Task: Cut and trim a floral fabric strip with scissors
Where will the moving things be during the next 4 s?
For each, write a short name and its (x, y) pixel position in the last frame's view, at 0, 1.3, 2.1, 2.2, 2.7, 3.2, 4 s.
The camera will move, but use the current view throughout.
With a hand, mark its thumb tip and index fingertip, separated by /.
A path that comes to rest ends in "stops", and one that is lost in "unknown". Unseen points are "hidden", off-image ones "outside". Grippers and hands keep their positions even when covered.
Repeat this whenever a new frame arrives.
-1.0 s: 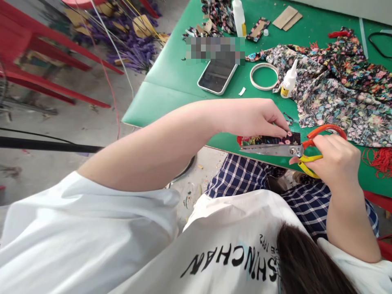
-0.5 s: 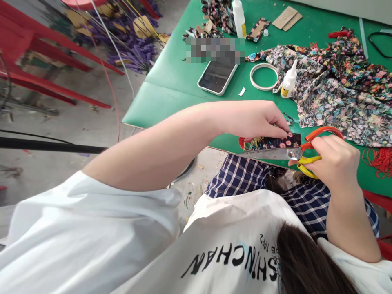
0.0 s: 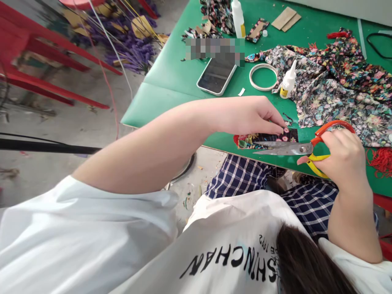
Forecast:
scissors with orange and yellow handles: (304, 149) (297, 151) (325, 147) (321, 146) (312, 149) (308, 150) (302, 151)
left hand: (287, 135)/(284, 142) (292, 140)/(292, 147) (283, 126)/(278, 133) (282, 125)/(277, 133) (284, 131)/(281, 138) (285, 132)/(281, 139) (292, 137)/(288, 143)
right hand: (300, 153)/(317, 146) (302, 148)/(312, 150) (312, 155)/(333, 145) (312, 154)/(331, 144) (308, 151)/(323, 146) (305, 150)/(320, 147) (303, 150)/(317, 152)

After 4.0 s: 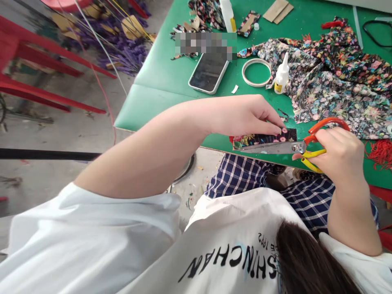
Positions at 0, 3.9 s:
scissors with orange and yellow handles: (298, 147) (316, 143)
floral fabric strip with red tassel: (265, 139) (250, 133)
left hand: (285, 133)/(283, 139) (272, 122)/(263, 124)
right hand: (299, 146)/(314, 147) (310, 146)/(327, 139)

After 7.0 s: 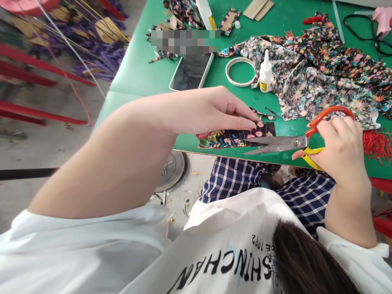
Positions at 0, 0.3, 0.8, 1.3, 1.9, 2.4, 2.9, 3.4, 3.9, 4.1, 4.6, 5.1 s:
scissors with orange and yellow handles: (300, 142) (297, 143) (295, 143) (292, 145) (290, 146) (290, 146) (291, 146) (296, 145) (337, 125) (330, 134) (304, 149) (295, 160)
floral fabric strip with red tassel: hidden (239, 138) (240, 138) (241, 138) (243, 140) (243, 140) (243, 140) (243, 138) (248, 124) (212, 106) (181, 121) (181, 121)
right hand: (298, 144)/(313, 133) (299, 141)/(310, 133) (300, 140)/(307, 137) (295, 143)/(305, 136) (292, 145)/(303, 139) (293, 142)/(304, 142) (294, 143)/(305, 144) (290, 147)/(308, 145) (315, 140)/(313, 131) (310, 138)/(323, 142) (300, 158)/(327, 142) (299, 167)/(319, 153)

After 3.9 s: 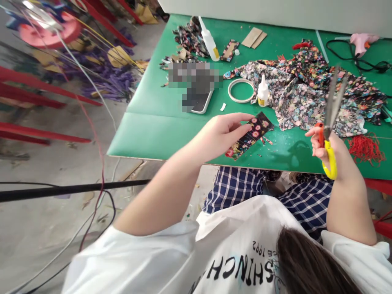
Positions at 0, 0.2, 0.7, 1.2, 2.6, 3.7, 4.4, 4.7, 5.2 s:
scissors with orange and yellow handles: (326, 132) (323, 140) (301, 158) (294, 169) (335, 144) stops
floral fabric strip with red tassel: (250, 136) (219, 122) (195, 137) (195, 137) (261, 151) hidden (327, 130) stops
small bunch of floral fabric trimmings: (266, 140) (266, 140) (266, 140) (266, 140) (266, 140) (266, 140) (245, 134) (229, 140) (222, 139)
left hand: (250, 131)/(254, 124) (218, 113)/(221, 105) (233, 137)/(219, 105) (278, 169)/(256, 121) (253, 161)/(239, 135) (235, 165)/(241, 156) (221, 136)/(222, 121) (200, 133)/(204, 119) (204, 107)/(198, 93)
right hand: (308, 146)/(307, 138) (304, 145)/(317, 148) (298, 163)/(320, 147) (297, 171)/(314, 157) (258, 160)/(252, 154) (317, 128)/(332, 118) (243, 129)/(262, 115) (223, 127)/(232, 113) (234, 131)/(235, 120)

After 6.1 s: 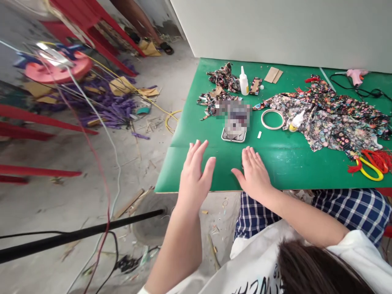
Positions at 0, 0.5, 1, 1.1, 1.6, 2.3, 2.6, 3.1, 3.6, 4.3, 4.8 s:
left hand: (214, 156)/(208, 139) (208, 164)/(195, 148) (241, 164)/(219, 143) (234, 157)/(211, 138) (212, 132)/(201, 120) (209, 106)/(207, 93) (225, 140)/(216, 122) (246, 120)/(230, 98) (313, 165)/(312, 148) (248, 116)/(226, 99) (314, 171)/(312, 147)
right hand: (233, 169)/(244, 149) (227, 159)/(218, 151) (276, 174)/(273, 157) (274, 174)/(272, 157) (274, 174)/(272, 157) (276, 173)/(274, 159) (304, 159)/(293, 151) (294, 159)/(285, 151) (330, 155)/(300, 142) (327, 164)/(300, 152) (321, 150)/(295, 139)

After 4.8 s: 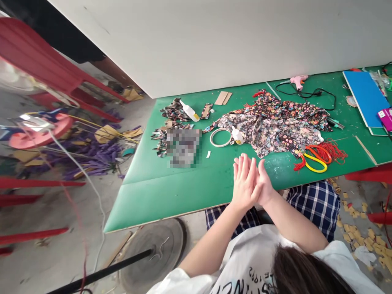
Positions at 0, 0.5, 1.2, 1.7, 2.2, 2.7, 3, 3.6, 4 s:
floral fabric strip with red tassel: (297, 145) (297, 145) (296, 143) (276, 132) (213, 25) (246, 81) (250, 82) (263, 78) (277, 75)
left hand: (258, 181)/(252, 158) (270, 185)/(256, 160) (238, 152)/(245, 144) (277, 135)/(278, 143) (203, 26)/(216, 37) (248, 88)/(244, 86) (249, 88)/(248, 82) unknown

